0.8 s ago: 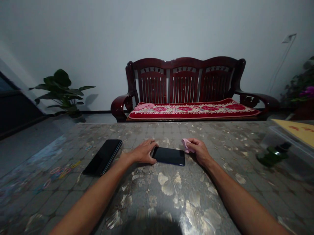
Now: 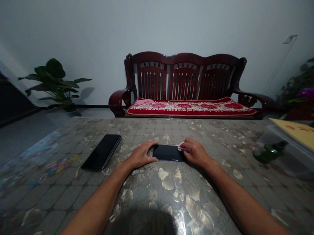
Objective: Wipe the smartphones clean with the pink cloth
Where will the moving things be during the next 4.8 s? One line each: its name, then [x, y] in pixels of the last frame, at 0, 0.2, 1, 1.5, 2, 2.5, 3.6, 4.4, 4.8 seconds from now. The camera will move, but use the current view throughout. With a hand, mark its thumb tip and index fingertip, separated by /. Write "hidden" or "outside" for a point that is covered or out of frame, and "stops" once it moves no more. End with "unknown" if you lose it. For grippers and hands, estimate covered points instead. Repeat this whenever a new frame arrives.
small pink cloth: [183, 148] [182, 154] [179, 156] [176, 155] [174, 155] [170, 154] [172, 148] [176, 145] [175, 145]
right hand: [185, 150]/[180, 150] [186, 154]/[181, 155] [183, 157]/[179, 156] [179, 155]/[176, 155] [175, 155]/[173, 155] [172, 155]/[170, 155] [175, 148]/[173, 148] [176, 145]/[176, 146] [176, 146]/[174, 147]

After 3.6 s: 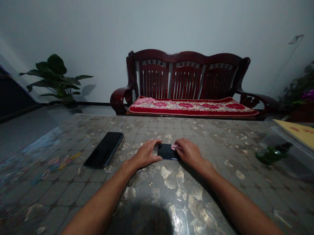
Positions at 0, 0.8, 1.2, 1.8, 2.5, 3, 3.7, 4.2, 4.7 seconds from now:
small pink cloth: [175, 147] [179, 144] [177, 144] [180, 144] [181, 148] [185, 144] [182, 144] [180, 143] [177, 144]
right hand: [177, 147]/[175, 147] [179, 144]/[178, 145] [179, 146]/[177, 146] [181, 146]/[179, 147] [181, 151]/[182, 147] [184, 144]/[185, 145] [181, 144]/[181, 144] [179, 143]/[179, 144] [177, 145]/[176, 145]

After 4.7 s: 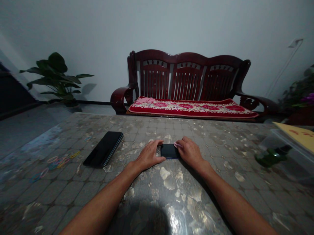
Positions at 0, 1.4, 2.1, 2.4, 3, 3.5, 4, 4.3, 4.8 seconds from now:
small pink cloth: [177, 144] [167, 145] [165, 148] [164, 150] [165, 150] [173, 154] [175, 154] [185, 154] [189, 148]
right hand: [176, 145]/[175, 146] [168, 147]/[166, 148] [167, 150]/[164, 151] [167, 151]/[163, 152] [168, 150]/[164, 152] [175, 155]/[171, 157] [179, 156]/[173, 157] [190, 157]/[183, 158] [192, 150]/[186, 148]

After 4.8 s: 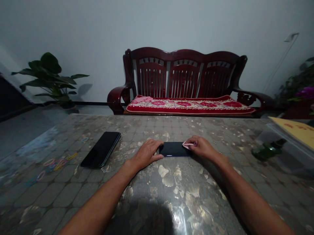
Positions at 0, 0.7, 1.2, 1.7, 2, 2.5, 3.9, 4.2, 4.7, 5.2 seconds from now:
purple-backed smartphone: [175, 149] [175, 150] [175, 150] [176, 150] [176, 147] [174, 142] [172, 149] stops
small pink cloth: [187, 145] [186, 143] [186, 143] [186, 141] [193, 133] [186, 136] [188, 137] [178, 141] [176, 142] [175, 143]
left hand: [162, 156]/[163, 145] [162, 153]/[166, 148] [161, 159]/[169, 150] [160, 156]/[171, 148] [162, 151]/[166, 149] [163, 145]/[163, 146] [170, 154]/[163, 161] [172, 158]/[164, 164] [167, 167]/[162, 169] [169, 165]/[164, 170]
right hand: [190, 147]/[184, 145] [186, 145]/[182, 144] [186, 144]/[183, 144] [186, 142]/[183, 142] [192, 134]/[188, 131] [187, 140]/[182, 138] [186, 136]/[184, 136] [178, 141]/[174, 140] stops

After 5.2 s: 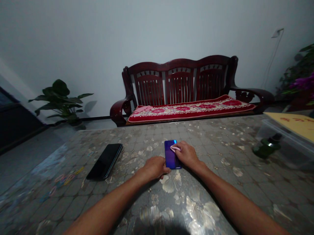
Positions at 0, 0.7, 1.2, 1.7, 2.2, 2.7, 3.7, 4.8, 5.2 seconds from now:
small pink cloth: [174, 148] [173, 142] [168, 142] [168, 145] [168, 149] [167, 149] [166, 151] [168, 142] [167, 153]
left hand: [169, 171]/[164, 176] [168, 171]/[172, 163] [169, 171]/[172, 165] [169, 171]/[172, 166] [170, 170]/[172, 166] [170, 170]/[171, 167] [170, 168]/[170, 170] stops
right hand: [176, 149]/[172, 148] [173, 142]/[172, 143] [170, 142]/[169, 142] [168, 144]/[167, 145] [170, 149]/[166, 149] [170, 151]/[166, 150] [172, 153]/[166, 153] [169, 143]/[167, 144] [172, 154]/[166, 155]

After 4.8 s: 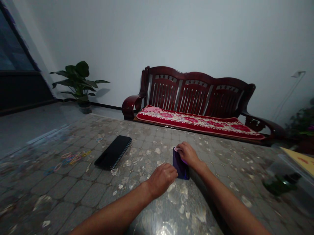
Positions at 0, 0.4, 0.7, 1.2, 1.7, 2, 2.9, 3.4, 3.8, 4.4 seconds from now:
purple-backed smartphone: [181, 163] [181, 163] [181, 163] [181, 163] [181, 163] [181, 163] [179, 163] [173, 158] [177, 161] [177, 161]
small pink cloth: [177, 149] [175, 161] [180, 150] [179, 153] [183, 156] [183, 152] [185, 161] [187, 158] stops
left hand: [176, 176]/[175, 179] [177, 176]/[175, 179] [176, 176]/[175, 179] [176, 176]/[176, 179] [176, 176]/[175, 178] [176, 176]/[176, 177] [171, 158]/[185, 155] [164, 163]/[168, 150] [171, 169]/[170, 156] [167, 169]/[171, 153]
right hand: [178, 150]/[176, 151] [180, 163]/[174, 162] [182, 153]/[179, 152] [182, 156]/[178, 155] [186, 158]/[181, 157] [186, 155]/[182, 154] [188, 165]/[183, 164] [189, 160]/[185, 159] [190, 162]/[188, 162] [189, 160]/[188, 161]

